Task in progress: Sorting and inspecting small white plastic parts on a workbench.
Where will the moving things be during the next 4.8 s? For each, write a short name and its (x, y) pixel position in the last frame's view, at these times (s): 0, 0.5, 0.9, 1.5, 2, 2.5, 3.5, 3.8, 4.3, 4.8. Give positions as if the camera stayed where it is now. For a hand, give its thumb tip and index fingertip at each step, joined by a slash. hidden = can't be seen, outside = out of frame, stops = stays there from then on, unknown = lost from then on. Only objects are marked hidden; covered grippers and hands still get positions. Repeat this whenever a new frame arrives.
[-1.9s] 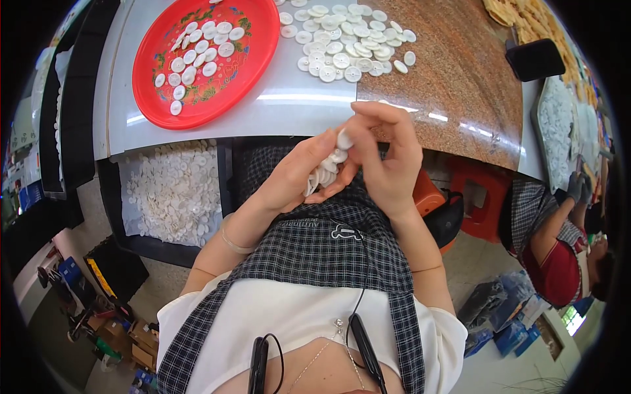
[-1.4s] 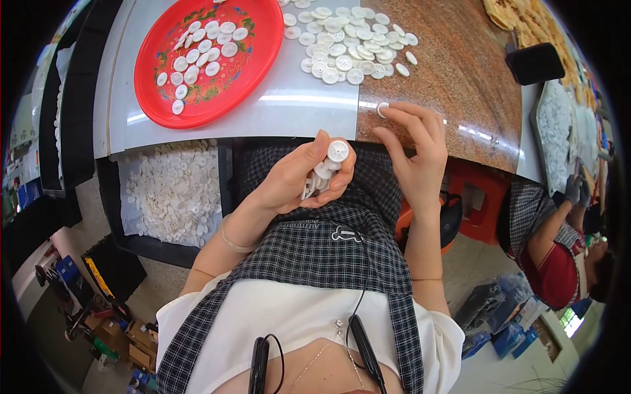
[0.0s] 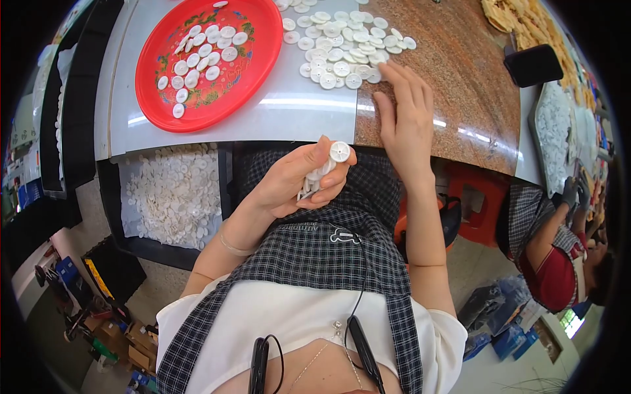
handful of white plastic discs: (319, 173) (317, 173) (318, 174) (324, 179) (325, 177) (316, 174) (317, 174) (319, 174) (317, 165) (311, 161)
white plastic disc: hidden hidden (390, 111) (343, 159) (341, 159) hidden hidden hidden hidden hidden
white plastic disc: hidden (374, 114) (370, 114) (370, 114) (367, 117) (350, 145) (340, 160) (343, 163) (340, 159) hidden
left hand: (318, 133)/(355, 165) (314, 130)/(349, 166) (318, 131)/(350, 164) (335, 145)/(357, 162) (325, 143)/(356, 167) (330, 137)/(345, 159) (326, 151)/(348, 157) (333, 157)/(355, 160) (330, 164)/(352, 157) (321, 133)/(342, 140)
right hand: (384, 93)/(387, 67) (386, 119)/(385, 106) (387, 118)/(396, 117) (342, 178)/(363, 130) (372, 125)/(375, 114) (353, 154)/(365, 148) (342, 170)/(362, 138) (342, 178)/(367, 134) (372, 116)/(382, 102) (368, 115)/(375, 98)

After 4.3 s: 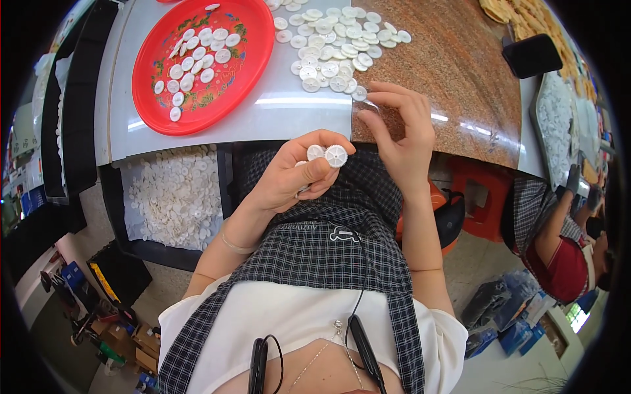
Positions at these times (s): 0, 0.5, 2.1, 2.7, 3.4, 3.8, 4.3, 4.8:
handful of white plastic discs: (314, 163) (307, 159) (165, 102) hidden hidden hidden hidden hidden
white plastic disc: hidden hidden hidden (364, 85) (294, 135) (293, 134) hidden hidden
white plastic disc: hidden hidden hidden hidden hidden (345, 104) (321, 153) (309, 145)
left hand: (325, 162)/(349, 154) (316, 130)/(338, 136) (198, 88)/(190, 62) (111, 188)/(116, 178) (270, 134)/(300, 116) (270, 132)/(299, 115) (300, 140)/(323, 131) (317, 156)/(327, 126)
right hand: (369, 112)/(378, 97) (365, 111)/(371, 93) (355, 94)/(357, 86) (358, 97)/(378, 73) (333, 103)/(327, 83) (354, 112)/(352, 101) (333, 152)/(342, 140) (351, 106)/(347, 97)

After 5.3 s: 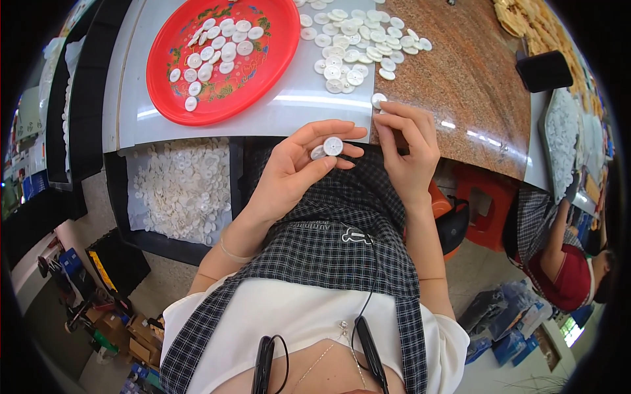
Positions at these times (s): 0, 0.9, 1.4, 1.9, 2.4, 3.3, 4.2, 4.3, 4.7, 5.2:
handful of white plastic discs: (324, 150) (338, 151) (324, 150) (326, 153) (324, 156) (316, 167) (334, 167) (334, 167) (341, 162) (351, 171)
white plastic disc: (379, 100) (344, 147) hidden hidden hidden hidden hidden hidden hidden hidden
white plastic disc: hidden (375, 101) (372, 132) (329, 141) (327, 143) hidden hidden hidden hidden hidden
white plastic disc: hidden hidden hidden hidden hidden (424, 129) (354, 162) (354, 163) (354, 154) hidden
white plastic disc: hidden hidden hidden hidden hidden (420, 91) (418, 100) (422, 106) (428, 116) (368, 157)
left hand: (339, 159)/(351, 125) (323, 136)/(356, 143) (309, 121)/(336, 129) (306, 120)/(347, 136) (301, 121)/(347, 137) (331, 137)/(351, 140) (343, 168)/(369, 158) (342, 169)/(369, 157) (354, 162)/(366, 147) (352, 152)/(381, 157)
right hand: (384, 123)/(380, 116) (374, 133)/(382, 108) (373, 149)/(375, 139) (349, 104)/(337, 88) (371, 108)/(369, 97) (418, 138)/(430, 127) (414, 104)/(414, 90) (411, 107)/(413, 94) (423, 125)/(436, 113) (360, 172)/(392, 121)

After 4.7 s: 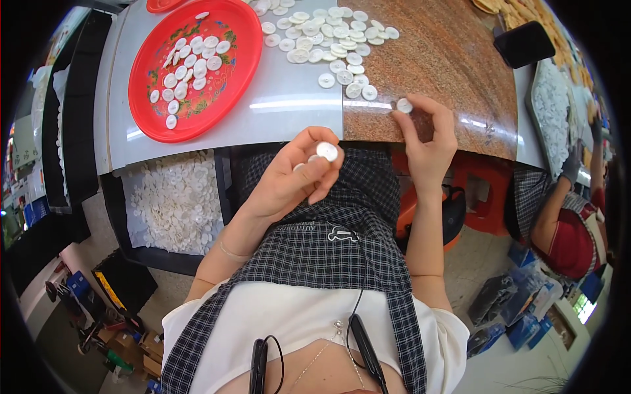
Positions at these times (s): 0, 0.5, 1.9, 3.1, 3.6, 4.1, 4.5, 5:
handful of white plastic discs: (314, 161) (325, 169) (298, 157) (319, 164) (318, 165) (310, 158) (312, 152) (318, 168)
white plastic disc: (404, 105) (340, 153) hidden hidden hidden hidden hidden hidden
white plastic disc: hidden hidden (352, 92) (335, 149) (325, 158) (321, 157) hidden hidden
white plastic disc: hidden hidden hidden (361, 83) (361, 83) (361, 105) (349, 121) (330, 146)
left hand: (326, 159)/(339, 144) (321, 150)/(356, 152) (329, 159)/(335, 135) (317, 144)/(338, 142) (307, 153)/(344, 156) (308, 158)/(341, 154) (315, 153)/(334, 146) (306, 136)/(346, 150)
right hand: (400, 115)/(411, 101) (334, 169)/(359, 114) (350, 129)/(354, 96) (331, 162)/(348, 109) (337, 149)/(349, 102) (358, 116)/(360, 102) (365, 143)/(365, 128) (350, 122)/(345, 106)

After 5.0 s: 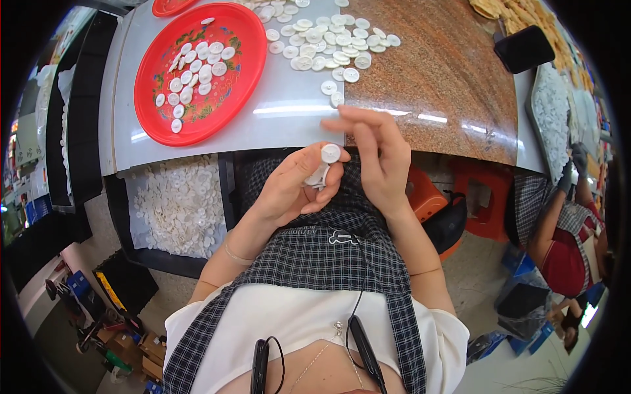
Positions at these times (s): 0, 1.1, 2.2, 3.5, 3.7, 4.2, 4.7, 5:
large red floral plate: (200, 74) (200, 74) (200, 74) (200, 74) (200, 74) (194, 72) (165, 79) (165, 79)
handful of white plastic discs: (318, 174) (310, 172) (319, 175) (218, 183) hidden hidden hidden hidden
white plastic disc: (337, 99) (318, 154) hidden hidden hidden hidden hidden hidden
white plastic disc: (328, 88) (328, 88) (338, 142) hidden hidden hidden hidden hidden
left hand: (307, 143)/(346, 156) (299, 139)/(337, 145) (315, 140)/(339, 166) (217, 174)/(230, 180) (202, 192)/(188, 176) (225, 131)/(210, 125) (204, 12)/outside outside
right hand: (351, 129)/(345, 114) (325, 162)/(329, 120) (344, 134)/(356, 106) (353, 92)/(350, 69) (356, 84)/(352, 65) (352, 44)/(351, 23) outside outside

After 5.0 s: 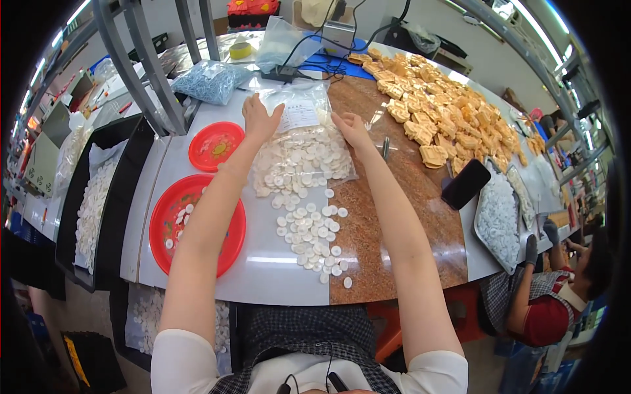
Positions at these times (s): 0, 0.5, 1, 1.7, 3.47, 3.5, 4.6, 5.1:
clear labeled plastic bag: (301, 136) (309, 135) (317, 141) (321, 151) (388, 133) (388, 134) (358, 115) (291, 102)
left hand: (283, 108)/(257, 92) (291, 91)/(292, 97) (293, 116)/(293, 108) (332, 265)/(281, 213) (345, 273)/(310, 220) (345, 273)/(311, 220) (344, 256)/(322, 218) (298, 181)/(310, 173)
right hand: (331, 116)/(346, 116) (336, 99)/(330, 101) (352, 103)/(348, 102) (376, 94)/(376, 96) (382, 160)/(381, 147) (382, 161)/(380, 147) (390, 135)/(380, 124) (353, 150)/(342, 144)

